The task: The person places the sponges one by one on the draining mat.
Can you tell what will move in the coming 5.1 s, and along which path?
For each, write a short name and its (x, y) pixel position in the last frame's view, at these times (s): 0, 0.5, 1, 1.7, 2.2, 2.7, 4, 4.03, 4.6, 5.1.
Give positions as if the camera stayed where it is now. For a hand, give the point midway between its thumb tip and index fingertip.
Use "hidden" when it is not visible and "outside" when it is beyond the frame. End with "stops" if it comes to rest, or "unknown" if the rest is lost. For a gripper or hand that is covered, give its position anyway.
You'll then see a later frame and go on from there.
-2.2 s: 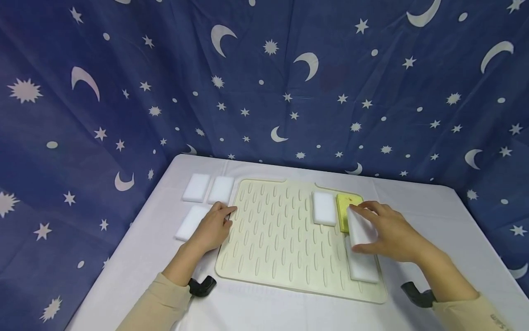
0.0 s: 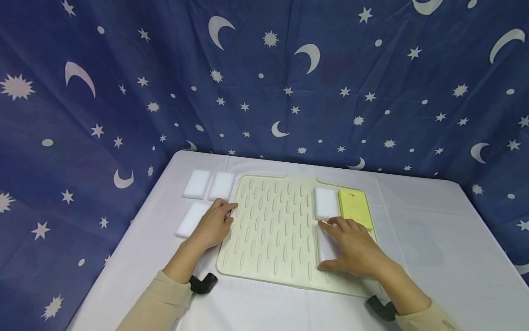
left hand: (235, 210) (234, 210) (235, 210) (235, 210) (235, 211) (235, 211) (235, 209) (234, 209) (220, 202) (204, 213)
right hand: (319, 244) (319, 244) (326, 235) (351, 215) (368, 212) (374, 220) (371, 228) stops

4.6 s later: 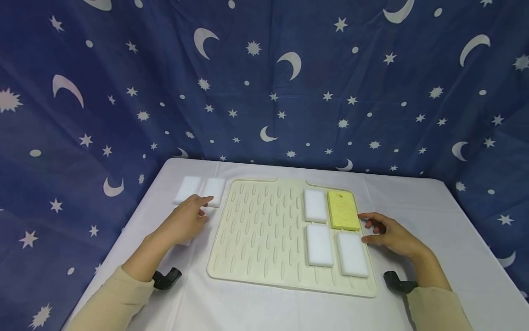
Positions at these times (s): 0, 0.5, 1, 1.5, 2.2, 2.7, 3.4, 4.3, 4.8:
white rectangular sponge: (183, 225) (183, 225) (186, 226) (187, 227) (192, 221) (203, 212) (232, 204) (259, 201) (273, 200)
left hand: (209, 206) (194, 218) (192, 227) (192, 227) (198, 220) (210, 212) (238, 204) (265, 201) (279, 201)

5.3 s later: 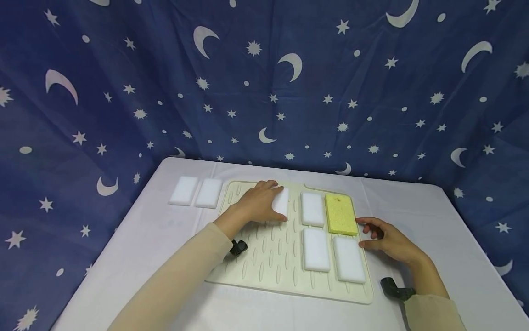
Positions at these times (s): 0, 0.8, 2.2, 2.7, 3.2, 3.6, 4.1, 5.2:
left hand: (284, 203) (284, 204) (260, 201) (241, 199) (224, 196) (218, 194) stops

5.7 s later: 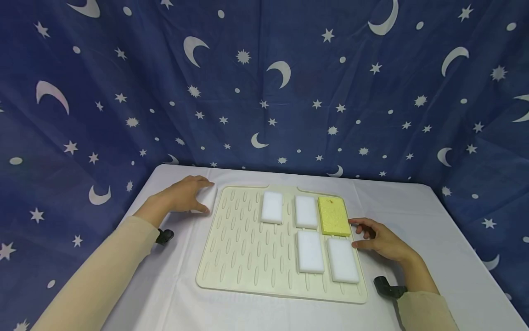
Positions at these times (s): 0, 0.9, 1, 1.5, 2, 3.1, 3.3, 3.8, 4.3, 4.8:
white rectangular sponge: (204, 198) (222, 205) (226, 208) (246, 229) (263, 246) (271, 252) stops
left hand: (211, 198) (230, 205) (234, 208) (254, 229) (272, 246) (279, 251) (279, 251) (281, 251) (276, 245) (263, 235)

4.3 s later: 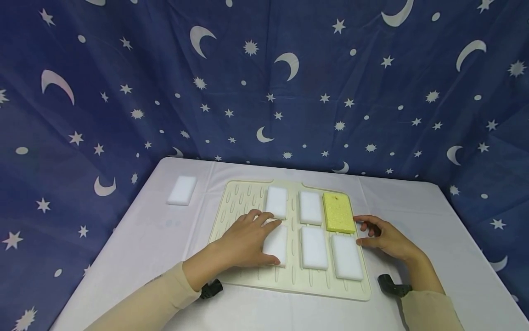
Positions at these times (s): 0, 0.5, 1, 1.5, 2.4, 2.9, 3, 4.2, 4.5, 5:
left hand: (280, 241) (268, 231) (248, 219) (235, 211) (207, 196) (196, 193) stops

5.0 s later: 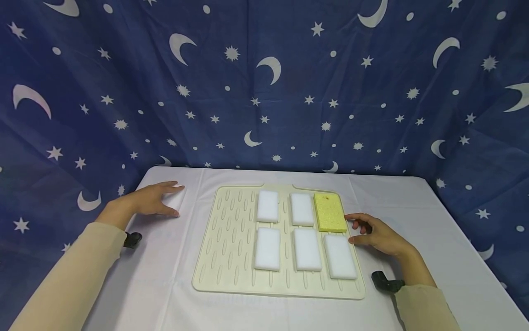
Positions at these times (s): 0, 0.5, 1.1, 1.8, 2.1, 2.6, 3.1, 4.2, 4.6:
white rectangular sponge: (173, 200) (172, 199) (177, 200) (192, 200) (199, 200) (211, 202) (222, 203) (238, 204) (239, 205)
left hand: (181, 201) (180, 201) (184, 200) (200, 199) (207, 200) (218, 202) (229, 203) (246, 204) (247, 205)

